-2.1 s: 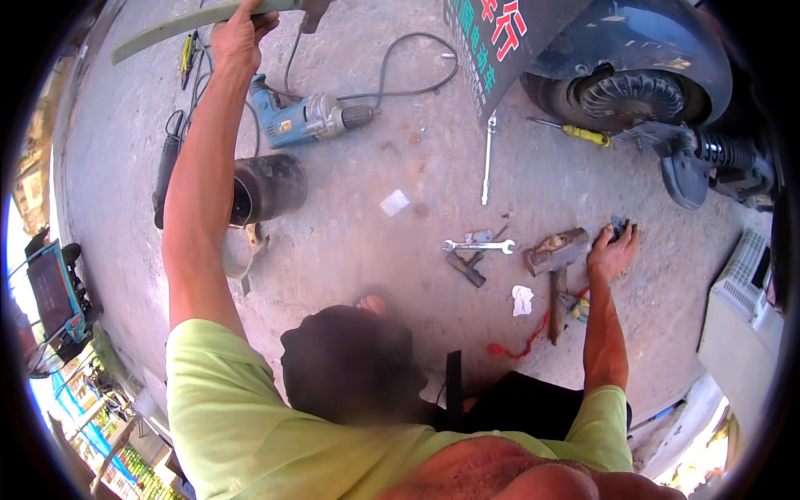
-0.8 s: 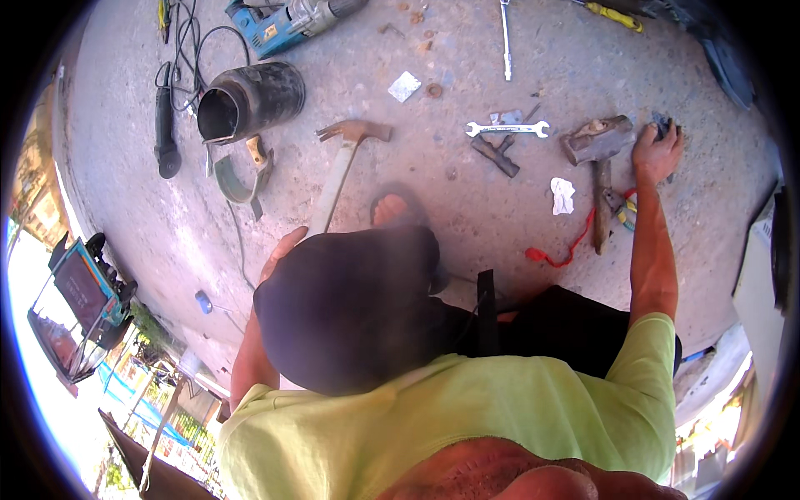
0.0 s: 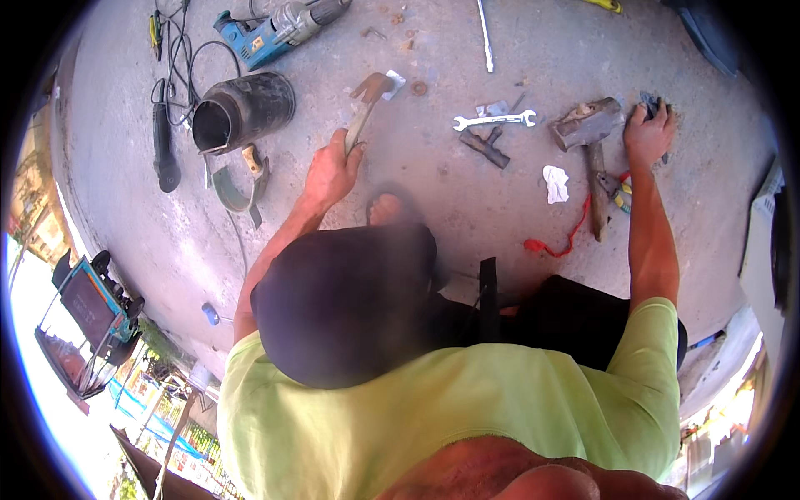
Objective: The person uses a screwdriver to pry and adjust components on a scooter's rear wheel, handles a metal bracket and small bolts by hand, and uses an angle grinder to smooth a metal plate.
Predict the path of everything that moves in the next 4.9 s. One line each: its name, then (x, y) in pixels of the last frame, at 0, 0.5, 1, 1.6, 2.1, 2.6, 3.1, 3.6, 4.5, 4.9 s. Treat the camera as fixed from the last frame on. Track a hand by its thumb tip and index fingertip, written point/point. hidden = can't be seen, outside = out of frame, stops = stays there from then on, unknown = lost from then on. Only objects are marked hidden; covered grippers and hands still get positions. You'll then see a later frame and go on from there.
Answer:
claw hammer with pale green handle: (354, 130) (364, 129) (360, 129) (363, 142) (354, 157) (323, 209) stops
small square silver metal plate: (394, 84) (394, 84) (394, 84) (394, 84) (394, 84) (394, 84) (395, 94) (453, 103) stops
long black slotted metal bracket: (651, 109) (651, 109) (651, 109) (651, 109) (653, 115) (650, 121) (580, 110) (500, 156) (491, 163) (491, 153)
left hand: (361, 149)/(350, 145) (359, 145)/(349, 145) (355, 151)/(344, 147) (359, 154)/(348, 152) (360, 168)/(355, 169) (355, 147)/(345, 140) (391, 96)/(382, 86) (447, 87)/(443, 77) (450, 95)/(445, 85) (445, 107)/(444, 106)
right hand: (641, 104)/(662, 97) (640, 107)/(663, 103) (640, 107)/(663, 102) (638, 107)/(660, 103) (642, 110)/(663, 105) (652, 103)/(662, 101) (598, 57)/(583, 54) (476, 117)/(474, 118) (467, 108)/(459, 120) (471, 104)/(467, 118)

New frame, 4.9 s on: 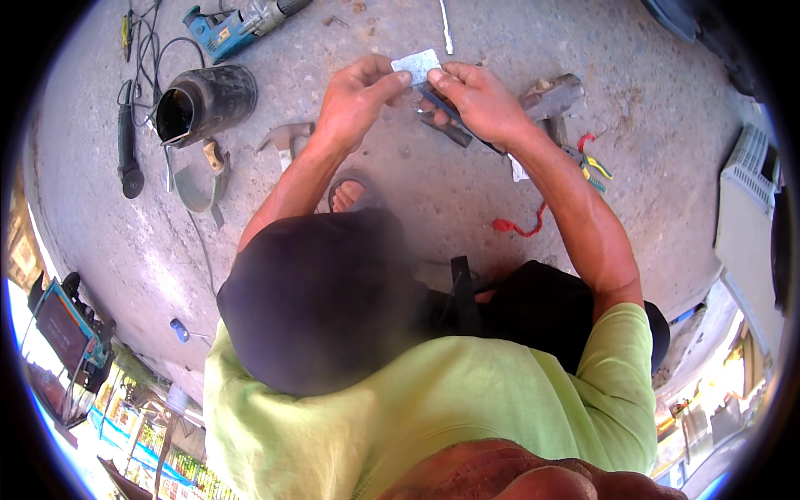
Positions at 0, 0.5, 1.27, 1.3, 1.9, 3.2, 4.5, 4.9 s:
small square silver metal plate: (416, 67) (389, 98) (406, 89) (407, 89) (403, 81) (408, 76) (559, 49) (565, 64)
long black slotted metal bracket: (452, 114) (440, 117) (456, 125) (456, 125) (458, 121) (453, 120) (573, 105) (578, 120)
left hand: (405, 78)/(403, 79) (395, 108)/(405, 90) (399, 97)/(405, 95) (399, 97)/(404, 94) (395, 89)/(400, 88) (417, 99)/(409, 87) (422, 107)/(419, 94) (451, 118)/(453, 100)
right hand: (431, 73)/(427, 90) (447, 89)/(426, 112) (428, 96)/(426, 93) (427, 96)/(426, 92) (431, 89)/(425, 80) (427, 85)/(428, 74) (566, 61)/(566, 51) (574, 78)/(574, 68)

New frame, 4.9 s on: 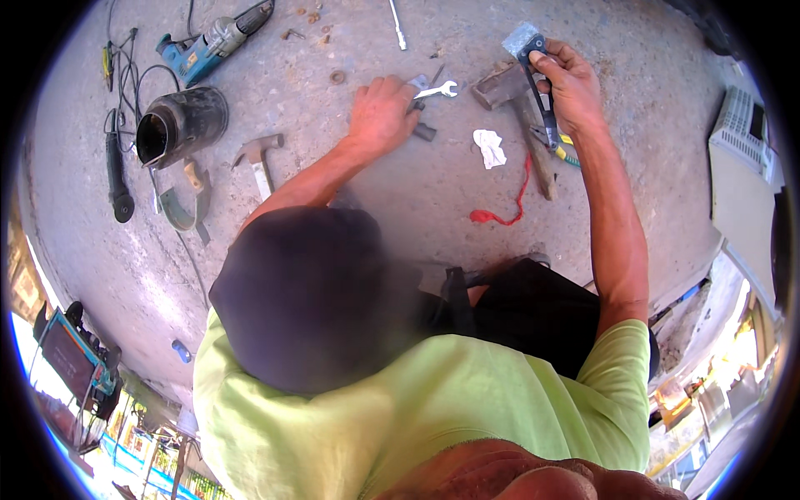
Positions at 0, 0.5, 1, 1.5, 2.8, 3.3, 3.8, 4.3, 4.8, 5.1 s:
small square silver metal plate: (520, 40) (482, 33) (461, 34) (451, 41) (420, 48) (416, 54) (416, 55) (418, 54) (405, 54) (380, 53)
long black slotted metal bracket: (541, 95) (512, 84) (496, 82) (487, 87) (455, 91) (453, 94) (454, 95) (456, 96) (442, 97) (415, 92)
silver open-ended wrench: (429, 92) (425, 170) stops
rusty T-shaped tool: (419, 127) (419, 193) stops
round rusty nut: (338, 77) (338, 77) (340, 78) (351, 75) (362, 59) (362, 59) (362, 59) (366, 59) (366, 60) hidden
left hand: (415, 112)/(416, 94) (400, 142)/(400, 129) (343, 81)/(337, 75) (349, 79)/(345, 74) (320, 55)/(313, 46) (291, 38)/(283, 29) (319, 43)/(314, 32) (363, 61)/(365, 51) (361, 58)/(364, 53) (357, 57)/(363, 56)
right hand: (532, 53)/(533, 44) (495, 48)/(496, 38) (474, 45)/(473, 36) (462, 50)/(463, 42) (433, 58)/(434, 51) (427, 60)/(427, 56) (428, 63)/(429, 57) (430, 63)/(430, 56) (417, 64)/(418, 56) (391, 61)/(391, 54)

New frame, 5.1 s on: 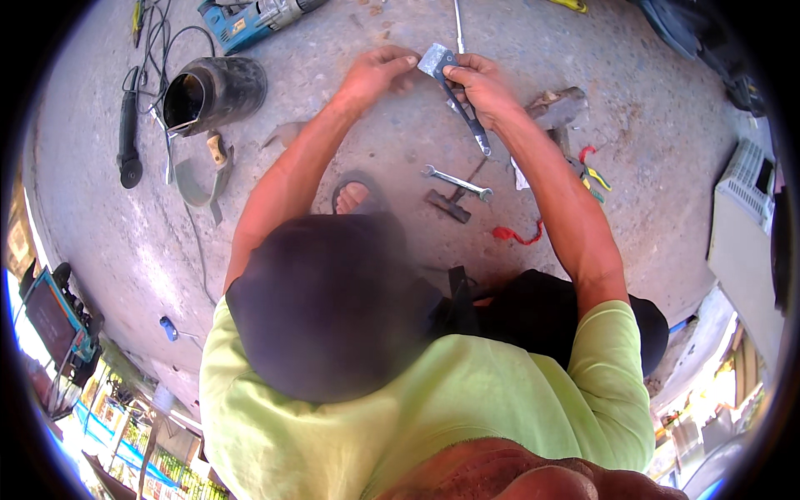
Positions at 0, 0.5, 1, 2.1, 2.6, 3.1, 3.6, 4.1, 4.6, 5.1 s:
small square silver metal plate: (434, 60) (417, 51) (417, 51) (412, 53) (414, 52) (413, 50) (413, 55) (414, 49) stops
long black slotted metal bracket: (461, 105) (447, 94) stops
short thin metal punch: (356, 21) (356, 21) (356, 21) hidden hidden hidden hidden (403, 60) (408, 62) (415, 63)
left hand: (411, 60)/(415, 60) (407, 56)/(406, 53) (405, 58)/(404, 54) (409, 62)/(399, 58) (412, 63)/(399, 56) (412, 63)/(399, 55) (361, 19)/(348, 23) (402, 63)/(402, 56) (408, 66)/(407, 56) (412, 71)/(413, 58)
right hand: (445, 71)/(443, 63) (428, 59)/(430, 57) stops

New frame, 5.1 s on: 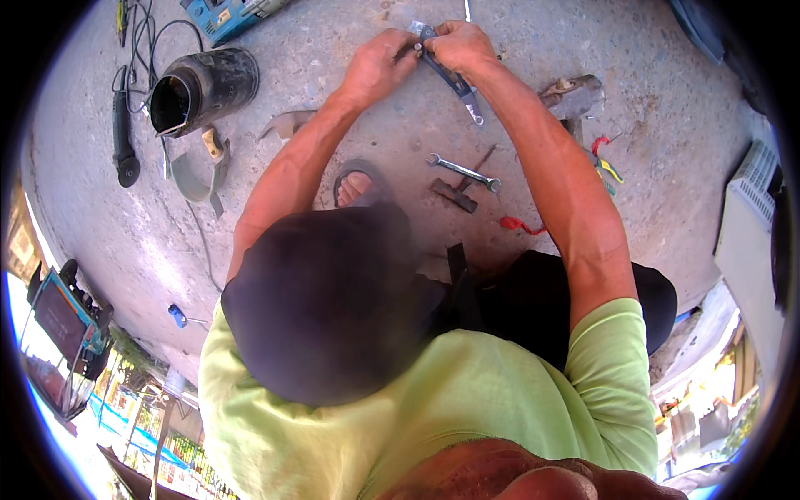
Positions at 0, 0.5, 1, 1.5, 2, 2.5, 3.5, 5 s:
claw hammer with pale green handle: (285, 126) (285, 126) (285, 126) (285, 126) (285, 126) (285, 126) (285, 126) (355, 106)
long black slotted metal bracket: (454, 79) (453, 79) (437, 46) (436, 48) (435, 48) (435, 49) (433, 47) (424, 45)
left hand: (415, 53)/(416, 39) (413, 54)/(415, 39) (414, 54)/(415, 40) (416, 55)/(415, 41) (413, 54)/(414, 41) (410, 52)/(414, 41) (409, 50)/(414, 39) (362, 114)/(352, 87)

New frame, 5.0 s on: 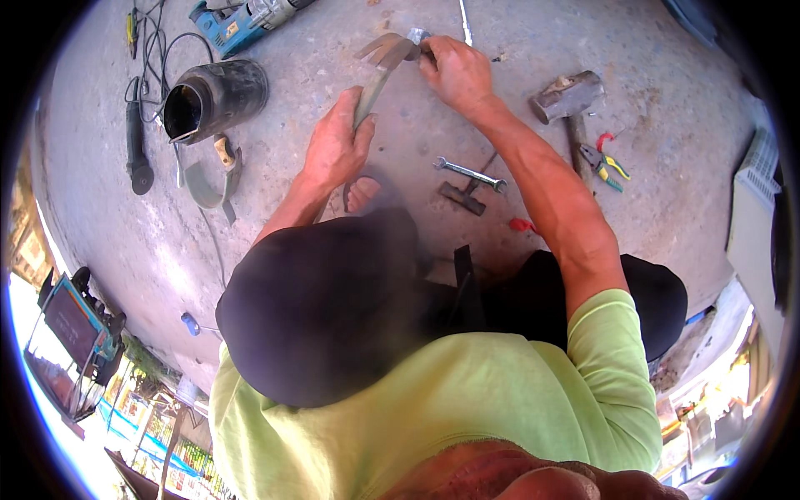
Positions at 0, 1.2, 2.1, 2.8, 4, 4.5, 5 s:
claw hammer with pale green handle: (362, 110) (360, 94) (313, 139) (312, 136) (312, 139) (306, 141) (325, 126)
long black slotted metal bracket: (428, 51) (431, 54) (446, 87) (380, 110) (338, 152) stops
short thin metal punch: (421, 51) (423, 50) (460, 52) (408, 79) (396, 80) (381, 82) (383, 81)
left hand: (369, 118)/(359, 92) (371, 104)/(356, 92) (323, 145)/(307, 132) (391, 95)/(392, 79) (329, 140)/(307, 129) (322, 144)/(317, 137) (337, 132)/(330, 101)
right hand: (424, 57)/(430, 48) (424, 55)/(430, 48) (461, 49)/(458, 53) (418, 75)/(424, 86) (405, 88)/(411, 81) (394, 89)/(398, 80) (391, 88)/(396, 80)

